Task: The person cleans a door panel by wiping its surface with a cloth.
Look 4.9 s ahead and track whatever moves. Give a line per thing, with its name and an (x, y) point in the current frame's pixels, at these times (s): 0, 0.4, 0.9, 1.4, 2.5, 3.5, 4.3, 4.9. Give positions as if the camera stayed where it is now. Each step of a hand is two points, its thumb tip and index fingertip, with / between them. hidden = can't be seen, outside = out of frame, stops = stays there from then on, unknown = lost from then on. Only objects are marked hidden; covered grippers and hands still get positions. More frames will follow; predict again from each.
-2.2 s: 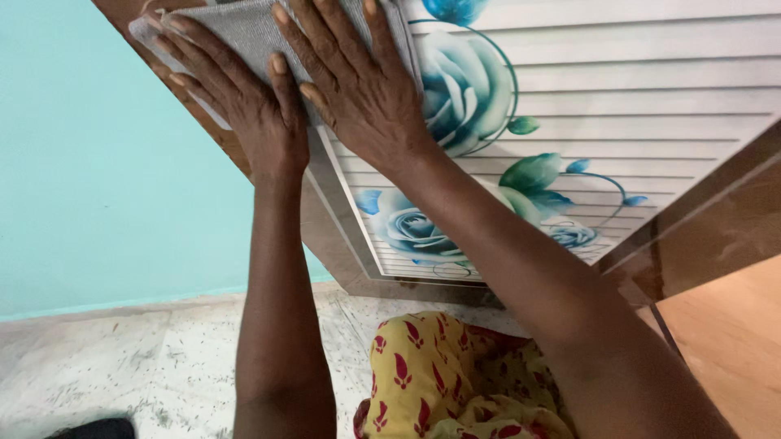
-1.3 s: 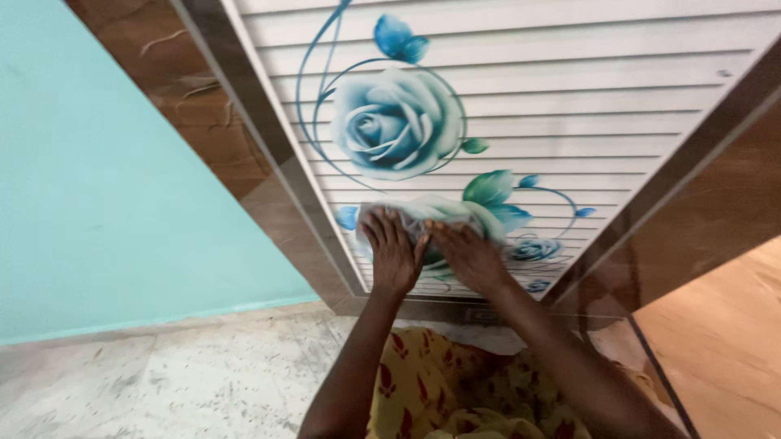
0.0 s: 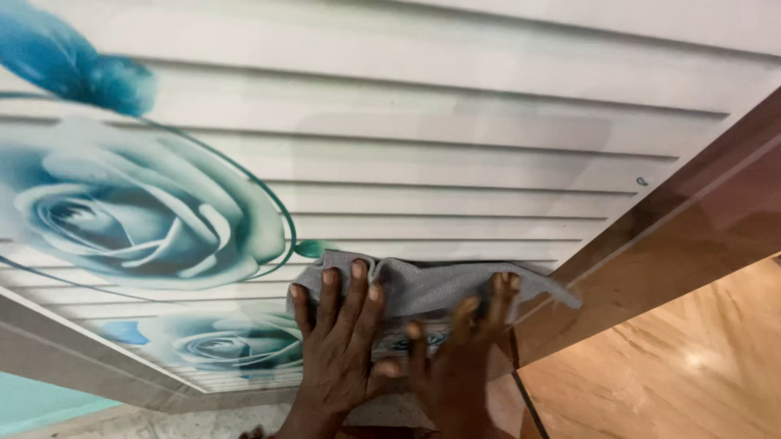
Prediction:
gray cleaning cloth: (421, 288) (470, 276) (640, 278) (445, 299) (431, 299) (633, 235) (655, 192) outside
left hand: (399, 363)/(374, 283) (461, 424)/(455, 324) (428, 363)/(422, 296) (417, 357)/(404, 288) (412, 346)/(406, 290) (339, 334)/(322, 272) (233, 319)/(187, 252) outside
right hand: (399, 353)/(451, 304) (424, 333)/(483, 276) (610, 286)/(674, 272) (380, 331)/(410, 283) (375, 323)/(397, 286) (557, 252)/(619, 228) (616, 195)/(712, 190) (8, 232)/outside

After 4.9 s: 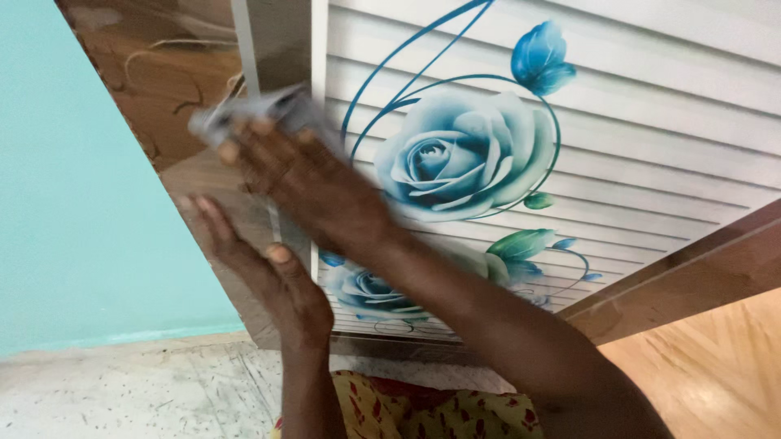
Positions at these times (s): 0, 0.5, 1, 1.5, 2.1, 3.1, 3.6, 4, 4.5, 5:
gray cleaning cloth: (269, 119) (278, 32) outside outside (603, 301) (592, 284) (534, 300) (592, 238) (574, 230) (555, 271)
left hand: (279, 249)/(213, 207) (329, 240)/(271, 192) (398, 237)/(360, 185) (400, 234)/(366, 190) (596, 345)/(560, 289) (524, 272)/(545, 254) (511, 324)/(510, 286) (576, 245)/(584, 199) (565, 240)/(569, 194) (535, 287)/(531, 246)
right hand: (293, 170)/(242, 148) (313, 106)/(262, 64) outside (776, 284)/outside (627, 312)/(622, 297) (597, 305)/(624, 280) (538, 325)/(569, 294) (601, 264)/(666, 245) (574, 286)/(611, 256) (562, 294)/(613, 269)

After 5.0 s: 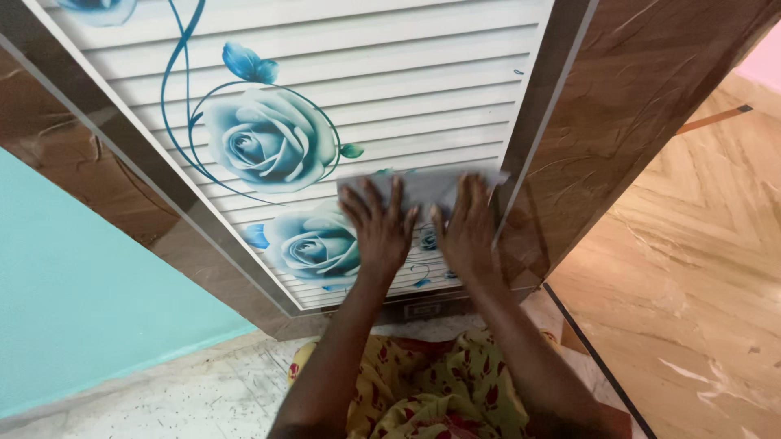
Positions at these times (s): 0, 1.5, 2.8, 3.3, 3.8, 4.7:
gray cleaning cloth: (422, 191) (373, 105) (304, 248) (212, 181) (193, 221) (471, 45)
left hand: (415, 210)/(396, 178) (368, 131)/(323, 90) (313, 256)/(267, 239) (234, 194)/(166, 179) (213, 230)/(156, 225) (472, 68)/(437, 7)
right hand: (433, 208)/(465, 174) (393, 143)/(416, 99) (330, 264)/(315, 235) (257, 209)/(234, 168) (246, 238)/(216, 212) (471, 104)/(502, 52)

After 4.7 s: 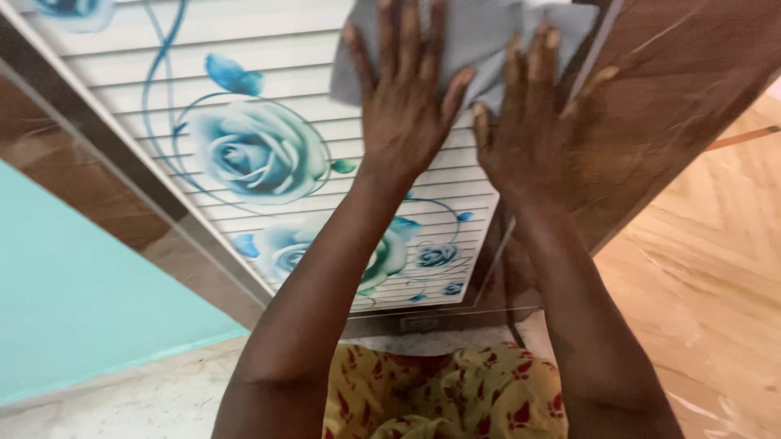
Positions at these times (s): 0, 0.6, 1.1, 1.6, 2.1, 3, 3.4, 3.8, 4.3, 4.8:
gray cleaning cloth: (470, 51) (617, 119) (572, 215) (494, 213) (424, 216) (442, 209) (451, 208) (338, 218) (454, 210) (451, 221)
left hand: (470, 76)/(434, 10) (618, 149)/(667, 102) (564, 235)/(594, 216) (484, 231)/(493, 202) (411, 234)/(401, 201) (432, 242)/(414, 201) (441, 251)/(428, 212) (356, 226)/(311, 197) (442, 250)/(431, 218) (427, 257)/(427, 231)
right hand: (469, 114)/(503, 60) (566, 177)/(623, 161) (519, 235)/(562, 220) (495, 230)/(529, 210) (440, 231)/(452, 201) (450, 226)/(475, 194) (450, 222)/(474, 194) (380, 265)/(382, 231) (463, 221)/(481, 191) (455, 235)/(483, 214)

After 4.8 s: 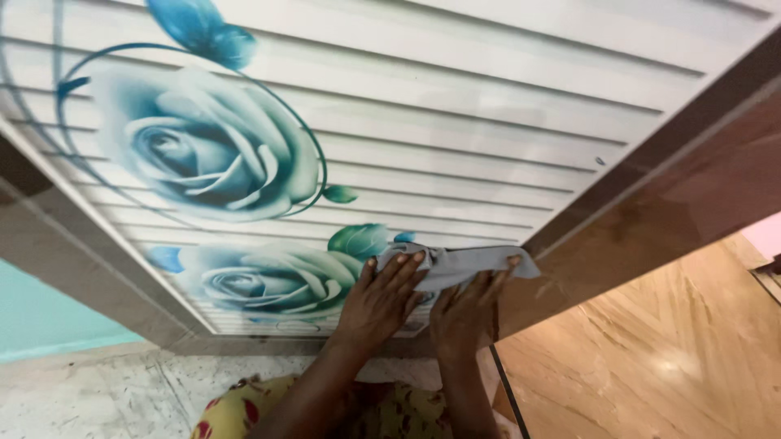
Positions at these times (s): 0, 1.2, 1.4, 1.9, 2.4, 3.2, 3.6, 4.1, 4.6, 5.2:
gray cleaning cloth: (454, 265) (355, 305) (353, 254) (338, 286) (291, 193) (233, 200) (229, 265) (74, 162) (178, 273) (418, 183)
left hand: (417, 299)/(422, 269) (356, 339)/(329, 289) (366, 290)/(320, 231) (337, 300)/(311, 278) (309, 229)/(256, 182) (248, 242)/(178, 193) (247, 282)/(202, 256) (110, 184)/outside (191, 276)/(120, 264) (408, 206)/(366, 134)
right hand: (458, 284)/(494, 265) (366, 332)/(381, 297) (365, 286)/(392, 247) (347, 319)/(360, 284) (313, 260)/(330, 214) (263, 255)/(282, 201) (278, 300)/(269, 260) (179, 229)/(155, 169) (250, 305)/(231, 275) (437, 237)/(479, 203)

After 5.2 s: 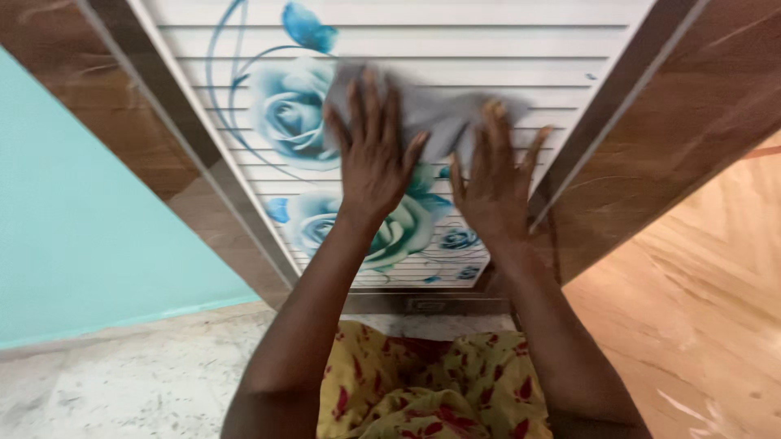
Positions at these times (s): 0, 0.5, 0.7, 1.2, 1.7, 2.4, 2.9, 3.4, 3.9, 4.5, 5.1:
gray cleaning cloth: (430, 119) (519, 206) (517, 226) (698, 108) (520, 239) (600, 53) (431, 225) (474, 27) (385, 227) (280, 60) (322, 232)
left hand: (423, 137)/(386, 88) (513, 211)/(530, 182) (509, 244)/(524, 210) (672, 158)/(698, 101) (507, 258)/(528, 227) (578, 119)/(576, 36) (430, 248)/(412, 205) (475, 86)/(424, 0) (378, 233)/(356, 203) (282, 84)/(210, 33) (324, 237)/(286, 214)
right hand: (451, 161)/(480, 130) (495, 236)/(537, 221) (500, 248)/(535, 236) (673, 150)/(726, 134) (513, 250)/(542, 237) (581, 109)/(646, 70) (434, 250)/(463, 222) (473, 87)/(532, 39) (394, 256)/(416, 222) (312, 121)/(334, 69) (342, 265)/(346, 228)

